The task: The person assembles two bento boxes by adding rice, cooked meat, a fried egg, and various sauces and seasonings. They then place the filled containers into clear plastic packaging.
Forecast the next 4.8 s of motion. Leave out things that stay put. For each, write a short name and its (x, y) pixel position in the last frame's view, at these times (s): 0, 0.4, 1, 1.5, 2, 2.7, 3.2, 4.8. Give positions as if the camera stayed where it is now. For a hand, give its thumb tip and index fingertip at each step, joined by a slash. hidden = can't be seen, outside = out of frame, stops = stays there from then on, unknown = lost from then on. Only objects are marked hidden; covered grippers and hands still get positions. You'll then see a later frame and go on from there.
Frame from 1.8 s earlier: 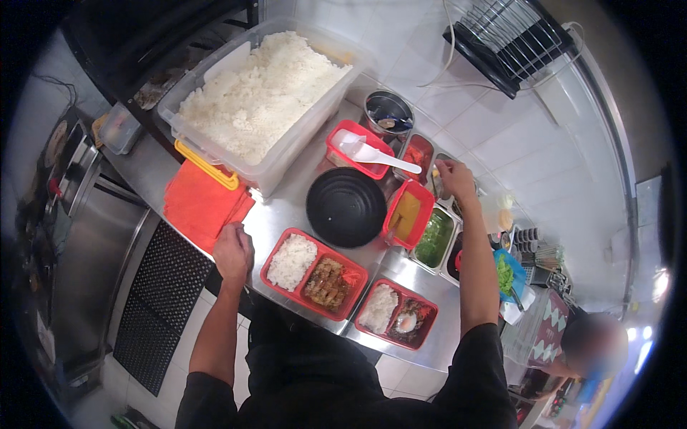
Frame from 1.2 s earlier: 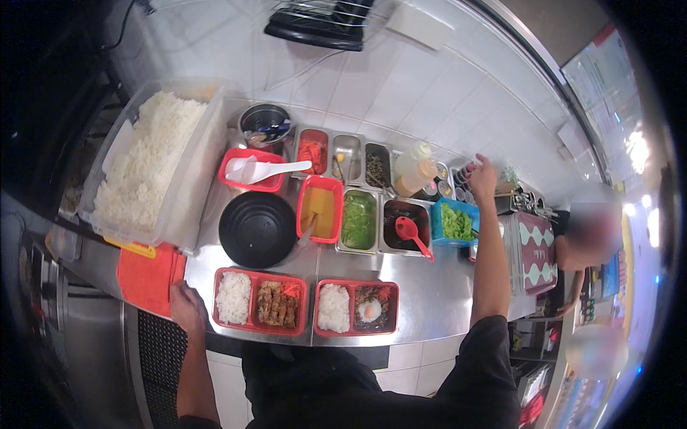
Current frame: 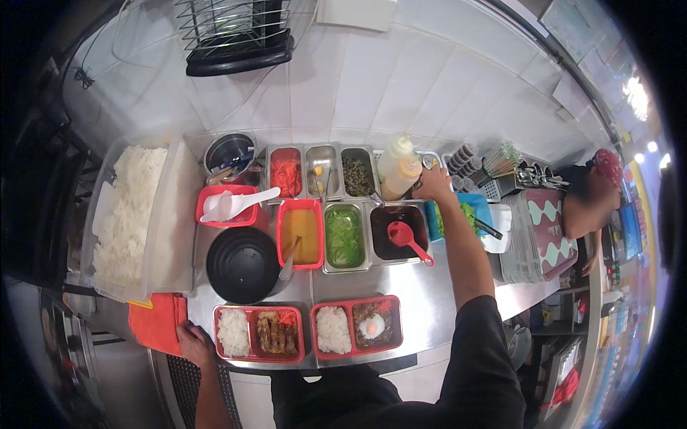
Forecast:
glass shaker with pink-labelled metal lid: (422, 188) (449, 191) (415, 339) (403, 338) (418, 335) (402, 343) (406, 342) (422, 335)
right hand: (415, 196)/(421, 173) (440, 207)/(461, 182) (411, 342)/(429, 315) (404, 339)/(412, 314) (420, 336)/(421, 310) (406, 346)/(403, 320) (409, 345)/(408, 320) (416, 338)/(430, 308)

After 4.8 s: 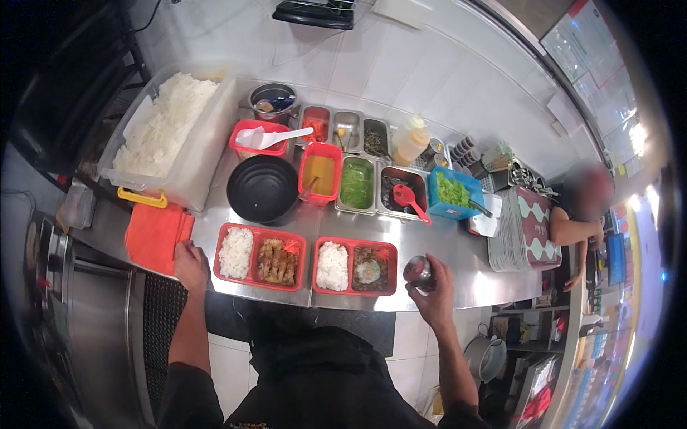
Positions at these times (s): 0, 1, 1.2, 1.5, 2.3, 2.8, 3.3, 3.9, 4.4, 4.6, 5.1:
glass shaker with pink-labelled metal lid: (420, 273) (286, 242) (288, 239) (307, 245) (294, 235) (354, 229) (439, 272) (437, 157) (424, 161) stops
sesame shaker with yellow-labelled metal lid: (435, 147) (435, 147) (435, 147) (435, 147) (435, 147) (435, 147) (435, 147) (435, 147) (435, 147) (435, 147) (449, 148)
right hand: (410, 287)/(427, 255) (300, 263)/(275, 230) (300, 255)/(277, 222) (318, 264)/(296, 234) (307, 252)/(283, 222) (344, 252)/(363, 210) (431, 275)/(451, 257) (426, 164)/(447, 150) (447, 164)/(454, 159) (444, 159)/(452, 153) (441, 151)/(462, 147)

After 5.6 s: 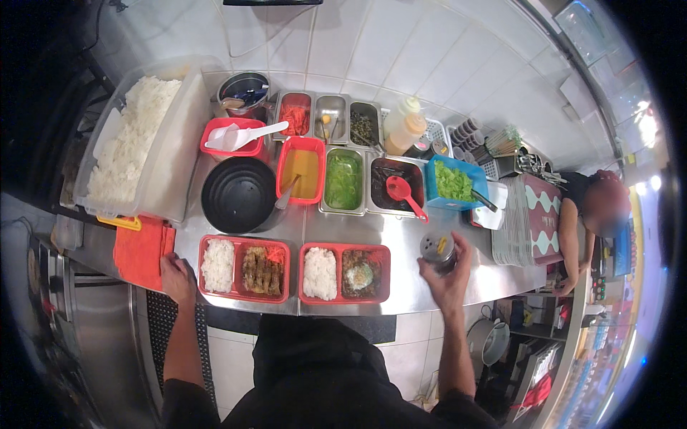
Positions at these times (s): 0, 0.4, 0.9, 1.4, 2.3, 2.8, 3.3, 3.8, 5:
sesame shaker with yellow-labelled metal lid: (438, 250) (420, 288) (404, 287) (393, 281) (407, 268) (415, 281) (407, 275) (404, 293) (360, 285)
right hand: (421, 261)/(453, 232) (412, 299)/(430, 274) (403, 298)/(407, 271) (397, 293)/(398, 266) (402, 282)/(410, 251) (411, 295)/(418, 265) (402, 288)/(415, 258) (390, 303)/(416, 271) (358, 299)/(355, 267)

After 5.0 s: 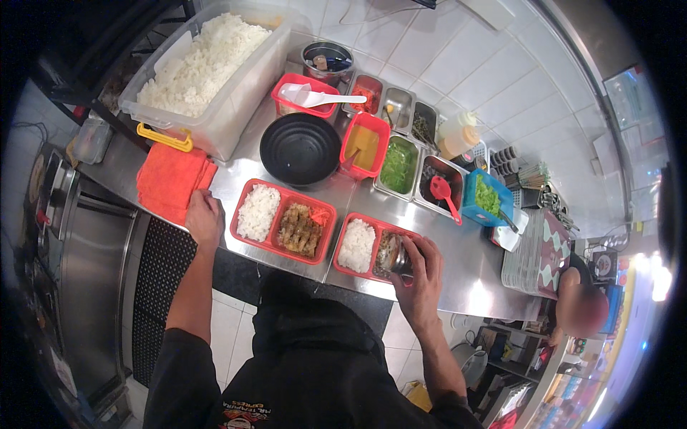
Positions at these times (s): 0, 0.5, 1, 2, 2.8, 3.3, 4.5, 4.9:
sesame shaker with yellow-labelled metal lid: (404, 258) (410, 255) (402, 247) (380, 229) (283, 193) (273, 203) (496, 180) (443, 188)
right hand: (392, 275)/(404, 240) (402, 271)/(410, 237) (394, 265)/(402, 230) (361, 246)/(391, 210) (293, 211)/(265, 181) (287, 219)/(254, 190) (487, 179)/(512, 175) (425, 204)/(456, 173)

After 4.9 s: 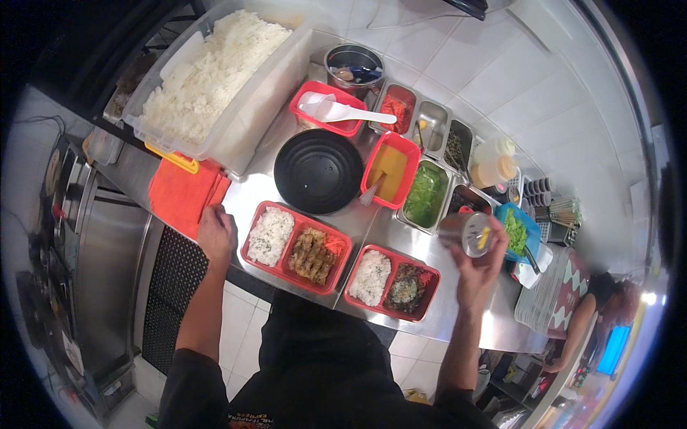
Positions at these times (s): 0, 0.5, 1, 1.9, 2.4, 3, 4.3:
sesame shaker with yellow-labelled metal lid: (470, 233) (347, 262) (336, 249) (424, 255) (536, 185) (515, 176) (515, 176)
chili shaker with yellow-labelled metal lid: (514, 196) (514, 196) (514, 196) (514, 196) (514, 196) (513, 195) (442, 315)
right hand: (448, 250)/(487, 219) (350, 282)/(343, 248) (343, 269)/(327, 237) (407, 265)/(446, 228) (523, 181)/(545, 182) (511, 191)/(520, 187) (430, 326)/(450, 307)

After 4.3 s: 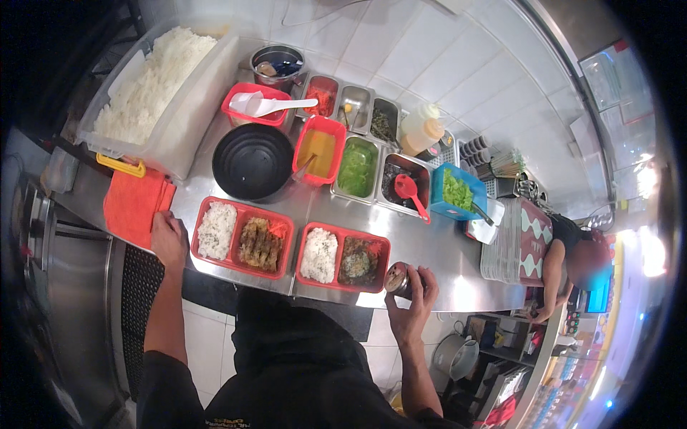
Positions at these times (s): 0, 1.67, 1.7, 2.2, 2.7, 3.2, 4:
chili shaker with yellow-labelled metal lid: (400, 280) (472, 220) (477, 210) (451, 157) (449, 155) stops
small metal tongs: (391, 139) (391, 139) (391, 139) (391, 139) (391, 139) (389, 134) (368, 117)
right hand: (391, 294)/(404, 268) (460, 222)/(485, 213) (466, 211)/(491, 203) (442, 161)/(461, 152) (445, 134)/(451, 124) (387, 134)/(396, 128) (376, 130)/(388, 138)

